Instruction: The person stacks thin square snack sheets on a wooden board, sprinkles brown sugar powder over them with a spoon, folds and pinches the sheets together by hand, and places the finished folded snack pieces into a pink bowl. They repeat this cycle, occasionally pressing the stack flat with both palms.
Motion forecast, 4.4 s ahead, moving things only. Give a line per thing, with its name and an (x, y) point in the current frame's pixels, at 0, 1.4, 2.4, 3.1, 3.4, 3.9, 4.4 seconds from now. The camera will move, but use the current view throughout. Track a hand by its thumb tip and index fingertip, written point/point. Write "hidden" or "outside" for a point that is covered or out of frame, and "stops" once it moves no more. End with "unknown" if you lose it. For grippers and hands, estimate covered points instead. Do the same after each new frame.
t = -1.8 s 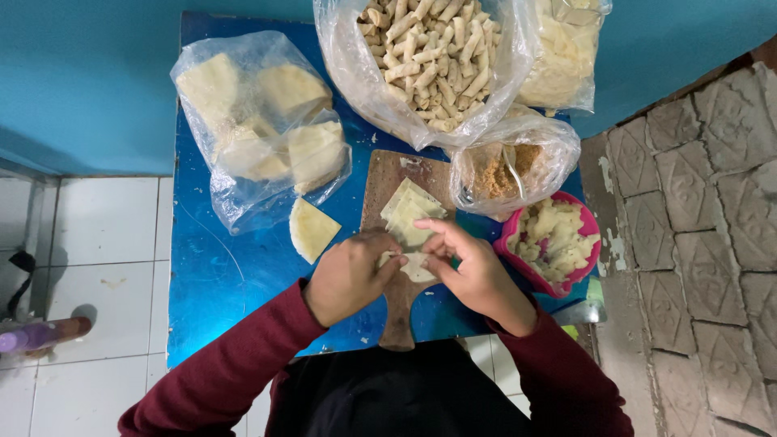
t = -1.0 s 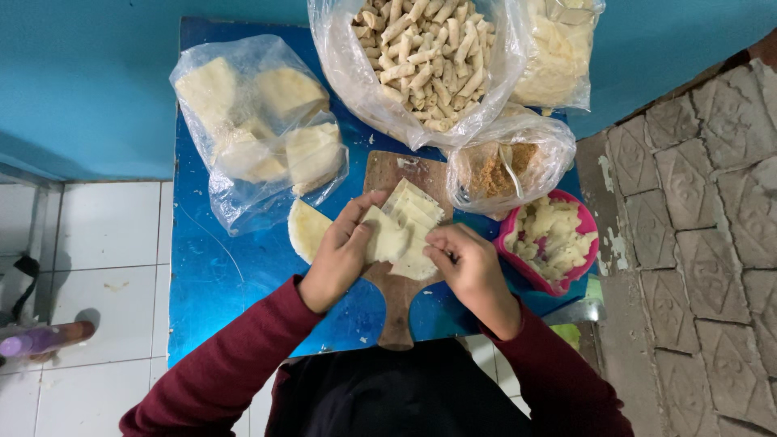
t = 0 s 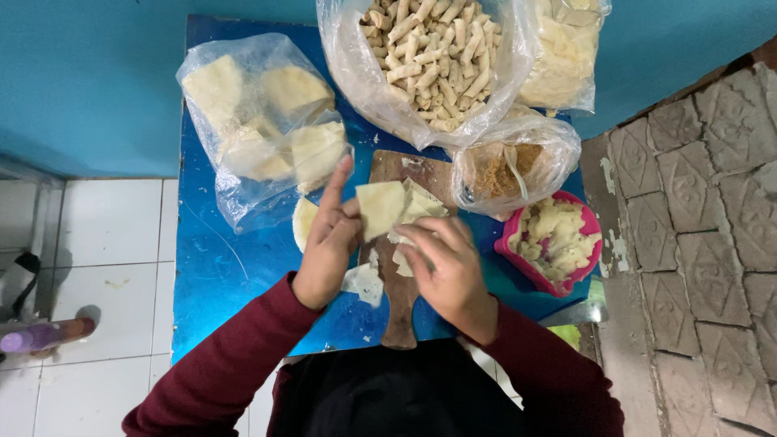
small folded stack of pastry sheets: (381, 208) (398, 249) (330, 266) stops
thin translucent pastry sheet: hidden (424, 242) (421, 262) (415, 259) stops
left hand: (355, 229)/(345, 162) (389, 264)/(380, 175) (292, 368)/(304, 363) (349, 377)/(356, 372) (339, 388)/(344, 382) (338, 410)/(342, 400) (339, 389)/(340, 377)
right hand: (403, 248)/(399, 224) (468, 223)/(464, 217) (400, 306)/(412, 277) (532, 282)/(560, 249) (514, 292)/(543, 254) (520, 296)/(545, 255) (503, 285)/(523, 236)

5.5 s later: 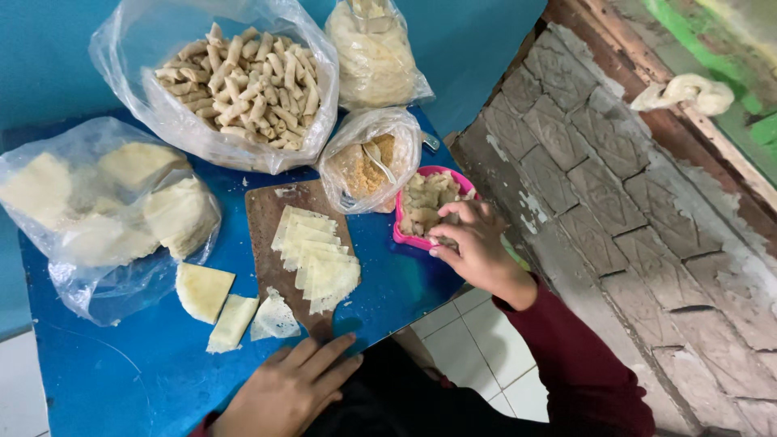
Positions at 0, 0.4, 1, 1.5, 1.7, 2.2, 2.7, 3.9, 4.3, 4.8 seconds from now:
left hand: (336, 397)/(351, 361) (326, 382)/(335, 364) (326, 388)/(336, 373) (325, 384)/(337, 362) (326, 337)/(326, 332) (312, 287)/(292, 241) (316, 292)/(294, 246) (314, 284)/(294, 239) stops
right hand: (435, 252)/(435, 238) (447, 262)/(455, 235) (456, 264)/(470, 244) (458, 262)/(477, 245) (440, 276)/(445, 243) (363, 274)/(324, 264) (371, 272)/(320, 276) (362, 223)/(322, 209) (365, 223)/(312, 223) (380, 258)/(319, 262)

